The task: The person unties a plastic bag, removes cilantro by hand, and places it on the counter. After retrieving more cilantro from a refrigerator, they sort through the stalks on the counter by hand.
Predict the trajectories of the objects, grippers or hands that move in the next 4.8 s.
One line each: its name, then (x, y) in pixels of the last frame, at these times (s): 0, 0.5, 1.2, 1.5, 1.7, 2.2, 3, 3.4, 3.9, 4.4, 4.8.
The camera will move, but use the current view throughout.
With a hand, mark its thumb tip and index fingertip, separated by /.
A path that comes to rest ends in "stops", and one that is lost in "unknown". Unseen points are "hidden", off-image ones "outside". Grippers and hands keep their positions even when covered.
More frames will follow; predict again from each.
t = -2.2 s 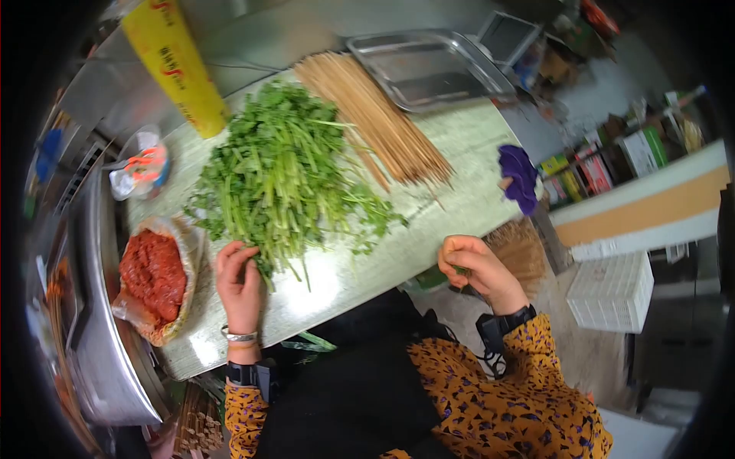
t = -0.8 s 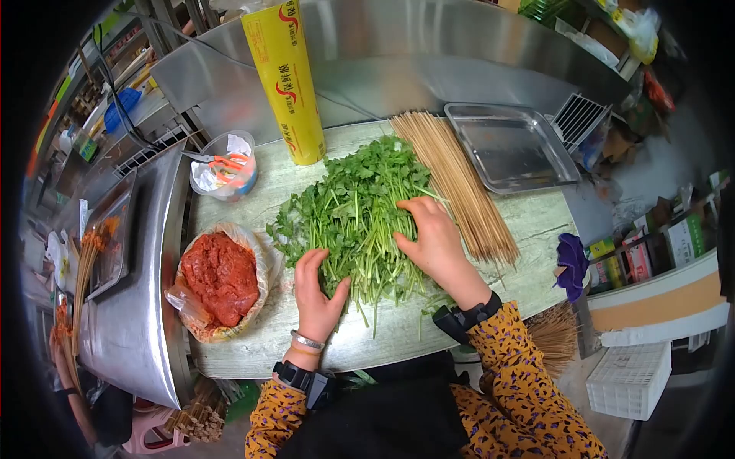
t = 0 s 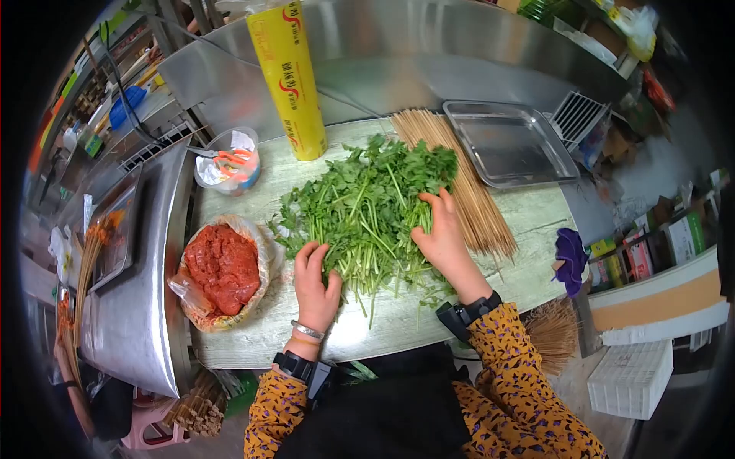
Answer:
small bunch of cilantro sprigs: hidden hidden hidden (454, 202) (400, 259) (382, 321) (427, 297) (408, 301) (414, 296) (413, 297) (398, 296)
thin cilantro stem: hidden hidden hidden hidden hidden hidden hidden hidden hidden (313, 294) (383, 307)
left hand: (331, 274)/(325, 247) (330, 282)/(322, 259) (327, 281)/(321, 261) (324, 282)/(316, 261) (327, 280)/(315, 257) (352, 265)/(348, 242) (389, 284)/(392, 272) (387, 318)/(389, 315) (369, 245)/(367, 237) (313, 255)/(319, 254) (365, 303)/(366, 296)
right hand: (418, 230)/(422, 198) (452, 221)/(454, 201) (435, 202)/(437, 204) (456, 199)/(449, 202) (400, 259)/(393, 259) (378, 334)/(382, 328) (421, 284)/(425, 275) (395, 308)/(388, 308) (409, 290)/(396, 307) (404, 293)/(393, 305) (402, 290)/(388, 299)

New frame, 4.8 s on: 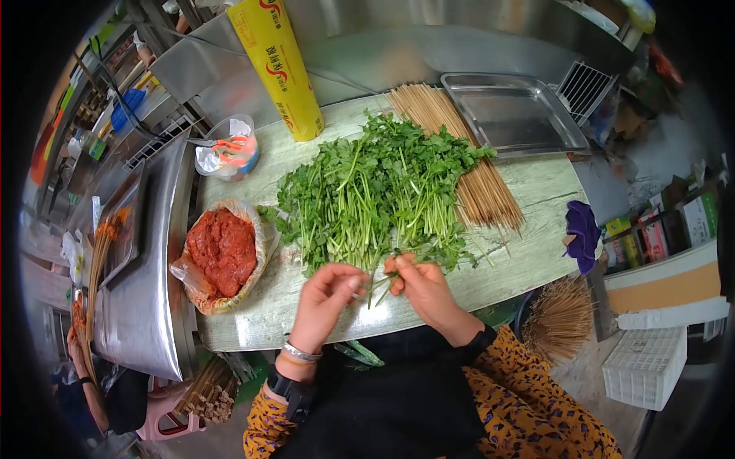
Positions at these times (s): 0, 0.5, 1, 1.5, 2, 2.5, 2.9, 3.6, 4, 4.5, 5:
small bunch of cilantro sprigs: (393, 271) (403, 293) (409, 304) (409, 293) (383, 266) (400, 270) (422, 300) (471, 274) (435, 286) stops
long leafy cilantro stalk: hidden hidden hidden (382, 251) (362, 269) (349, 285) (324, 295) hidden hidden hidden hidden
left hand: (357, 278)/(359, 271) (366, 219)/(364, 211) (415, 249)/(420, 240) (373, 243)/(376, 238) (350, 280)/(351, 272) (352, 294)/(354, 287) (317, 265)/(320, 255) (429, 287)/(433, 260) (405, 289)/(407, 282) (296, 273)/(287, 252) (308, 269)/(296, 249)
right hand: (397, 264)/(383, 274) (393, 296)/(392, 306) (391, 313)/(382, 312) (390, 303)/(382, 302) (381, 282)/(377, 259) (375, 273)/(374, 272) (410, 306)/(406, 304) (464, 273)/(468, 266) (425, 281)/(430, 276) (425, 267)/(424, 274) (423, 278)/(423, 282)

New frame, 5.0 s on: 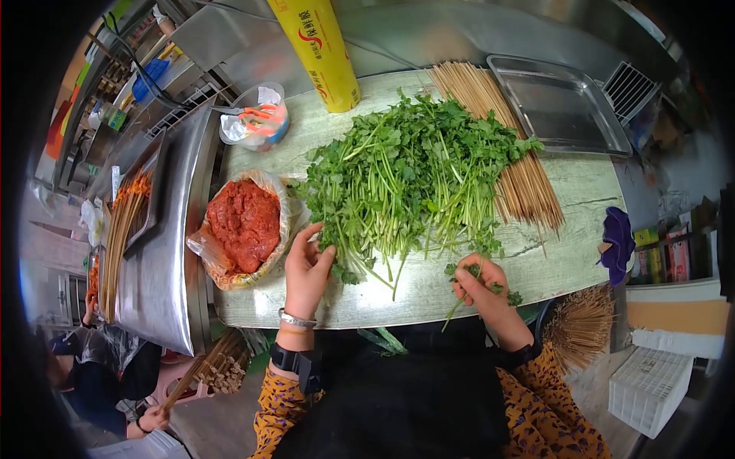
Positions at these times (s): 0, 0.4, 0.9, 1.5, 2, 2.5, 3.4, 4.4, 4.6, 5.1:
left hand: (335, 250)/(323, 227) (321, 269)/(315, 248) (372, 207)/(373, 186) (386, 164)/(382, 156) (449, 195)/(450, 181) (350, 171)/(341, 167) (343, 174)/(340, 175) (356, 236)/(354, 225) (377, 225)/(371, 208) (443, 234)/(457, 204)

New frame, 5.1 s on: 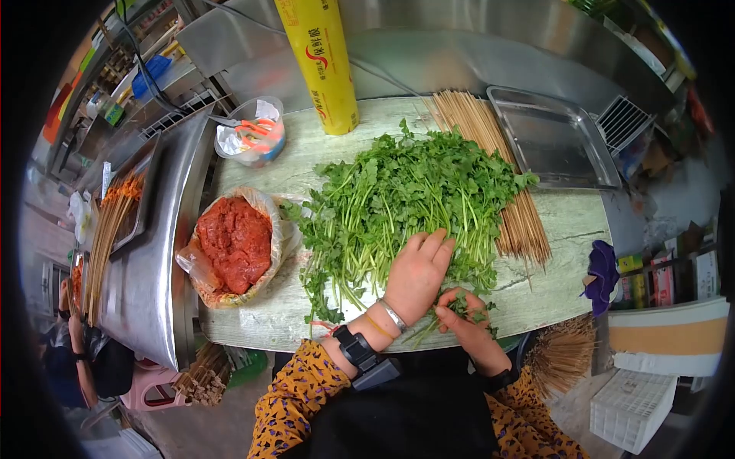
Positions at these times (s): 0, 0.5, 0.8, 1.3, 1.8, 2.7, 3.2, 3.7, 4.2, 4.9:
pile of cilantro: (408, 207) (416, 209) (416, 209) (416, 209) (416, 209) (416, 209) (425, 200) (412, 239) (411, 242) (411, 234)
small bunch of cilantro sprigs: (457, 309) (457, 310) (457, 310) (455, 308) (541, 347) hidden hidden hidden hidden hidden
left hand: (434, 268)/(450, 240) (367, 230)/(369, 218) (356, 204)/(354, 200) (369, 269)/(373, 261) (399, 304)/(403, 292) (330, 272)/(313, 246) (397, 235)/(364, 193) (337, 267)/(319, 229) (325, 261)/(319, 232) (334, 266)/(322, 233)
right hand: (436, 309)/(438, 307) (437, 309)/(438, 309) (437, 309)/(439, 309) (435, 303)/(432, 302) (528, 349)/(525, 345) (491, 319)/(495, 304) (438, 250)/(459, 212) (484, 289)/(504, 254) outside (379, 291)/(359, 275)

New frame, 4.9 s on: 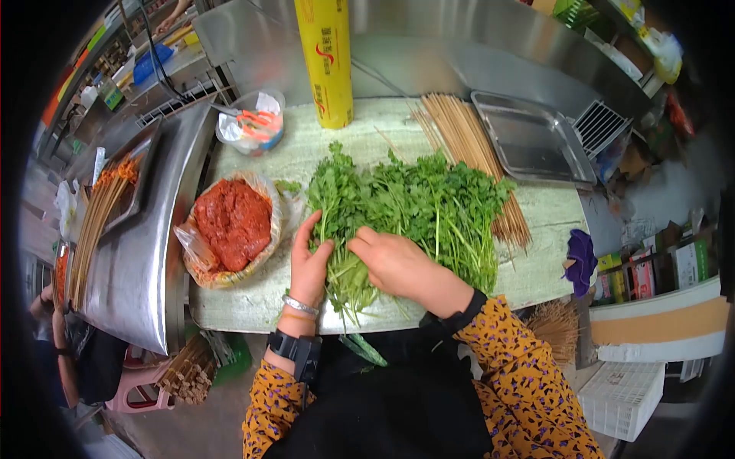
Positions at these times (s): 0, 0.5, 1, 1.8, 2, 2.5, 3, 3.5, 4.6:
pile of cilantro: (402, 218) (391, 221) (388, 225) (394, 224) (398, 220) (399, 220) (404, 217) (396, 223) (413, 221)
left hand: (331, 243)/(320, 213) (304, 235)/(311, 219) (307, 239)/(317, 228) (328, 232)/(310, 217) (339, 237)/(301, 203) (344, 248)/(334, 213) (374, 242)/(360, 216) (343, 237)/(338, 215) (341, 237)/(339, 219)
right hand: (375, 265)/(357, 249) (444, 255)/(429, 242) (441, 255)/(426, 246) (458, 237)/(455, 226) (460, 236)/(458, 224) (446, 241)/(446, 226) (406, 265)/(404, 245) (403, 258)/(407, 241) (507, 345)/(501, 335)

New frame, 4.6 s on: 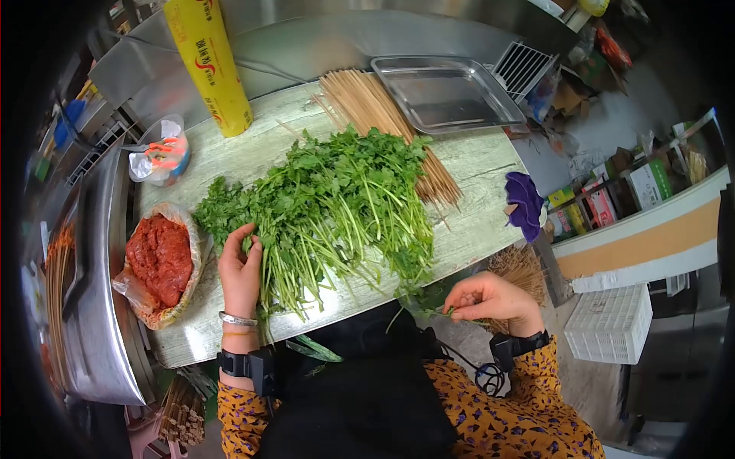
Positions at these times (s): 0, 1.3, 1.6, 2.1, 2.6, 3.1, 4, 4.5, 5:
pile of cilantro: (327, 207) (315, 207) (315, 207) (333, 209) (310, 207) (299, 206) (302, 212) (310, 204) (304, 214)
small cilantro leaf: hidden (345, 252) (389, 242) hidden hidden hidden hidden hidden hidden
left hand: (257, 243)/(251, 226) (293, 256)/(291, 252) (288, 257)/(287, 250) (314, 237)/(319, 221) (257, 246)/(240, 207) (257, 250)/(240, 218) (238, 253)/(218, 221) (257, 252)/(240, 224) (256, 259)/(251, 228)
right hand: (454, 313)/(444, 303) (354, 264)/(351, 252) (394, 247)/(392, 243) (454, 296)/(458, 288) (312, 243)/(311, 212) (313, 196)/(318, 183) (340, 182)/(345, 162) (288, 266)/(282, 233) (343, 222)/(349, 194)

